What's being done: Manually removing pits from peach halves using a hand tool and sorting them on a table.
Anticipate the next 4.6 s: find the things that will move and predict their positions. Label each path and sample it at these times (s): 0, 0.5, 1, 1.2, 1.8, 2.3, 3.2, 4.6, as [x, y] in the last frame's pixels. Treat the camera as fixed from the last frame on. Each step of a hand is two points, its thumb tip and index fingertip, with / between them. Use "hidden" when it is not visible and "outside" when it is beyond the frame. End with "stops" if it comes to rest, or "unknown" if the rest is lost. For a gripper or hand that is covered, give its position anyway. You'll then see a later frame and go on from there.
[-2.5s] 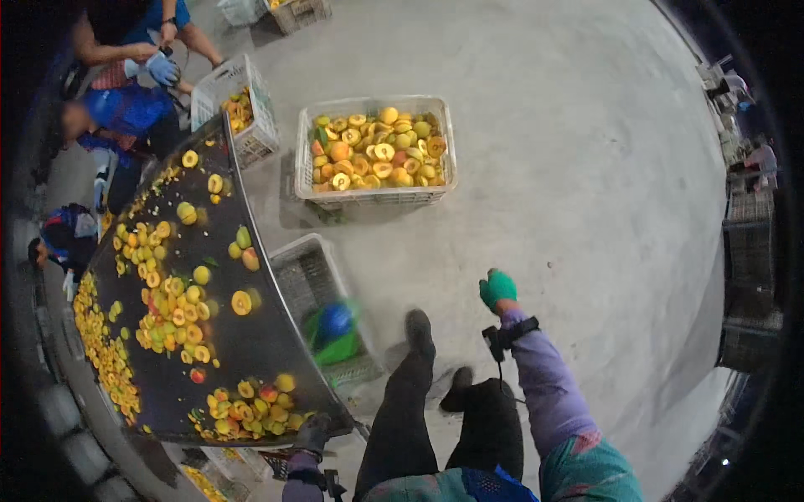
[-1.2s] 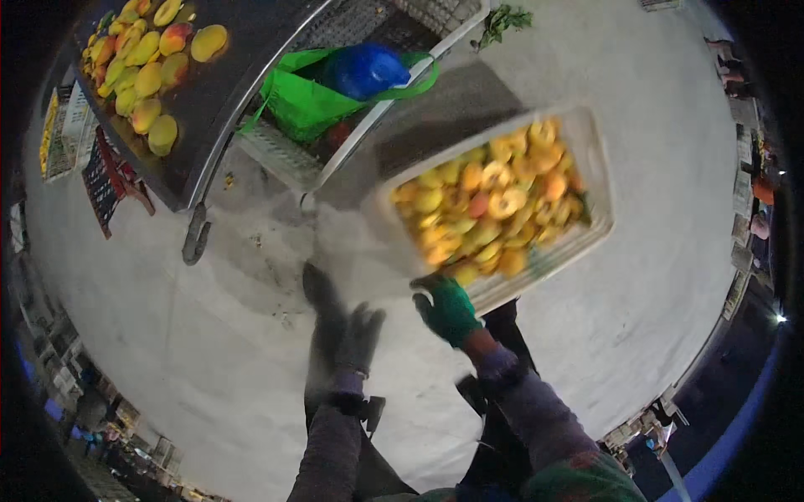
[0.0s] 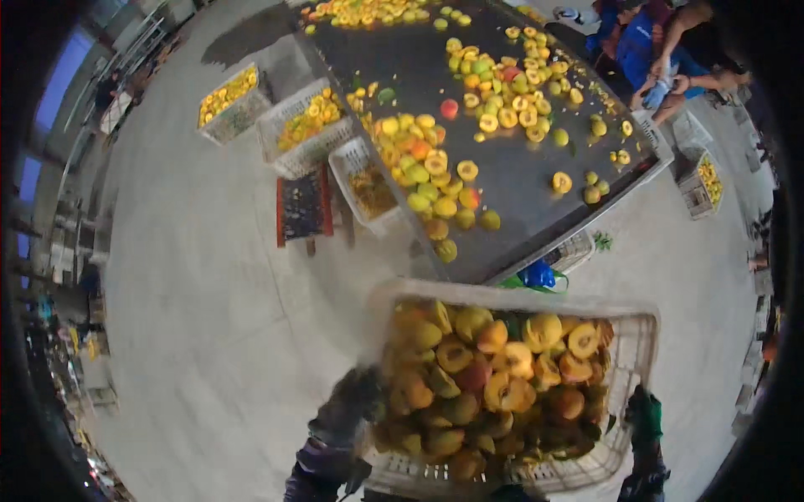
white plastic crate: [509, 389] [431, 213] [430, 202] [423, 158] [453, 150] [487, 94] [503, 383] [288, 366]
load of peach halves: [492, 387] [425, 244] [426, 248] [455, 208] [513, 126] [456, 140] stops
left hand: [365, 366]/[386, 375] [256, 216]/[277, 223] [291, 235]/[296, 235] [274, 128]/[282, 139] [330, 96]/[338, 106] [406, 26]/[418, 32] [358, 163]/[377, 176] [307, 216]/[314, 214]
right hand: [640, 386]/[632, 399] [593, 257]/[571, 277] [592, 254]/[579, 268] [595, 211]/[577, 215] [526, 267]/[517, 268] [545, 165]/[550, 177] unknown

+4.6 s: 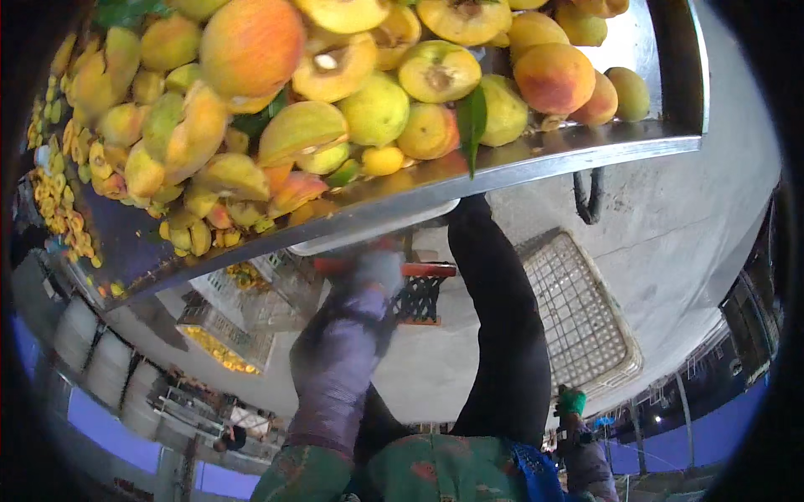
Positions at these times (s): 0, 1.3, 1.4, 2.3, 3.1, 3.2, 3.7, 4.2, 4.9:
white plastic crate: [575, 314] hidden hidden hidden hidden [602, 352] stops
wooden-handled pitting tool: hidden hidden hidden hidden hidden hidden hidden [393, 233] [303, 332]
yellow peach half: hidden [348, 271] [348, 271] [273, 357] hidden hidden hidden [269, 291] [274, 298]
left hand: [401, 274]/[396, 260] [361, 326]/[362, 327] [370, 309]/[373, 309] [291, 349]/[281, 338] [284, 324]/[275, 294] [290, 317]/[286, 273] [303, 268]/[308, 254] [283, 298]/[274, 251] [283, 279]/[261, 260]
right hand: [560, 388]/[561, 399] [335, 255]/[314, 244] [348, 248]/[324, 236] [377, 191]/[378, 176] [317, 160]/[319, 150] [312, 162]/[313, 152] [313, 177]/[309, 165] [352, 255]/[352, 230] [313, 338]/[297, 329]

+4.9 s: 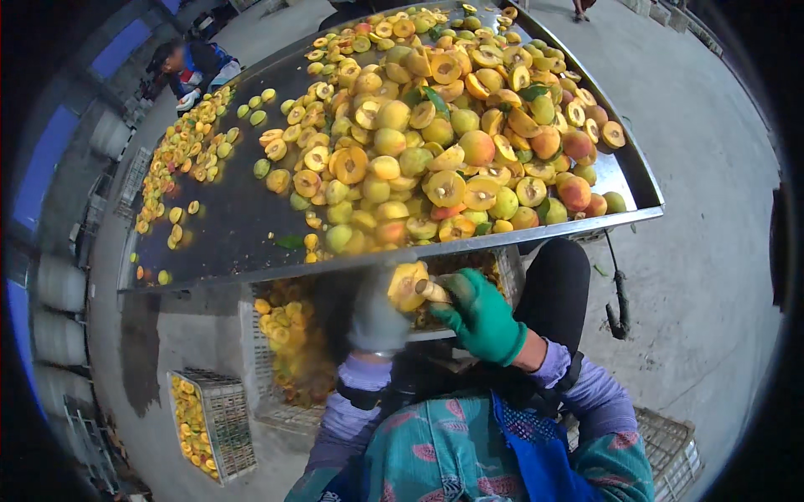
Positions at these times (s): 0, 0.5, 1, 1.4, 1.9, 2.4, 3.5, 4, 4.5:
wooden-handled pitting tool: [435, 292] [430, 302] [637, 260] [628, 315] [627, 286] [466, 255] [403, 291] [402, 289] [390, 320]
yellow peach half: [407, 286] [418, 292] [404, 286] [446, 285] [439, 281] [397, 263] [393, 270] [405, 268] [384, 274]
left hand: [416, 283]/[413, 260] [402, 278]/[421, 271] [380, 259]/[406, 261] [424, 256]/[444, 261] [403, 259]/[433, 250] [402, 257]/[407, 239] [371, 259]/[384, 254] [397, 242]/[407, 249] [372, 256]/[380, 247]
right hand: [434, 308]/[436, 282] [445, 308]/[439, 287] [617, 270]/[623, 269] [618, 315]/[612, 314] [616, 285]/[621, 283] [458, 282]/[459, 248] [402, 306]/[407, 296] [392, 310]/[394, 300] [385, 288]/[382, 319]

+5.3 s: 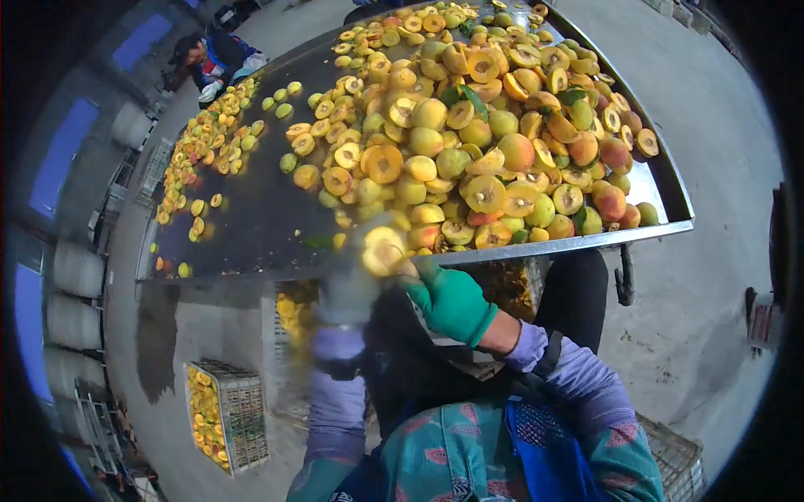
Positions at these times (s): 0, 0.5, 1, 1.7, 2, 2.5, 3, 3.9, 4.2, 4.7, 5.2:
wooden-handled pitting tool: [408, 269] [416, 279] [424, 316] [457, 276] [419, 284] [428, 295] [425, 305] [459, 285] [422, 272] [429, 291] [432, 321]
yellow peach half: [383, 251] [406, 257] [408, 268] hidden hidden hidden hidden hidden hidden hidden hidden
yellow peach half: hidden hidden hidden [379, 230] [408, 265] [419, 276] [425, 279] hidden hidden hidden hidden
yellow peach half: hidden hidden hidden hidden [395, 224] [395, 224] [395, 224] [397, 222] [393, 262] [413, 276] [423, 279]
left hand: [395, 252]/[381, 222] [388, 245]/[407, 235] [397, 245]/[419, 250] [387, 228]/[377, 219] [399, 251]/[411, 239] [410, 256]/[424, 251] [408, 256]/[425, 259] [403, 228]/[399, 207] [387, 242]/[406, 234] [413, 260]/[427, 257] [411, 246]/[433, 262]
right hand: [405, 283]/[415, 272] [415, 291]/[421, 287] [423, 288]/[416, 319] [455, 281]/[453, 284] [417, 291]/[422, 277] [427, 302]/[437, 303] [426, 305]/[421, 332] [457, 294]/[452, 294] [418, 283]/[424, 271] [426, 303]/[429, 291] [430, 293]/[428, 333]

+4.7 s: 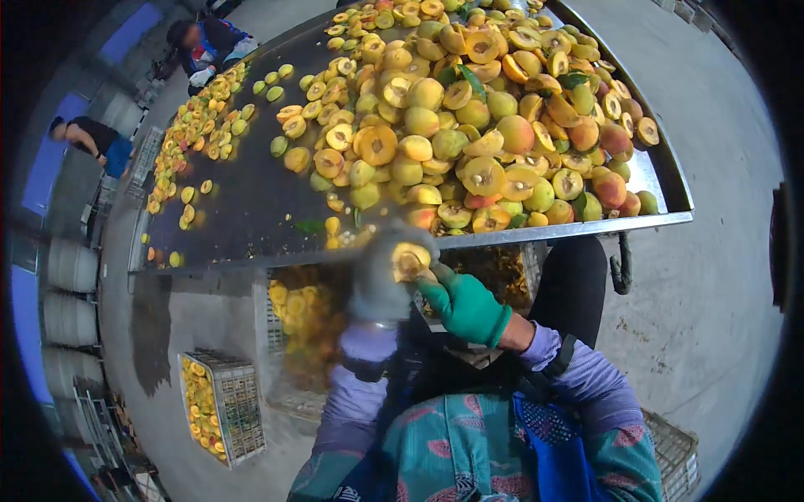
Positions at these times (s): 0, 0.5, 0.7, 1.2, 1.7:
wooden-handled pitting tool: [426, 276] [430, 308] [417, 312] [469, 296] [419, 250]
yellow peach half: [362, 173] [362, 173] [362, 173] [362, 173] [397, 233]
left hand: [410, 244]/[424, 241] [408, 230]/[430, 246] [405, 233]/[422, 233] [366, 197]/[346, 165] [399, 226]/[399, 207]
right hand: [422, 289]/[425, 276] [427, 278]/[425, 320] [418, 281]/[411, 324] [472, 292]/[451, 302] [412, 263]/[423, 255]

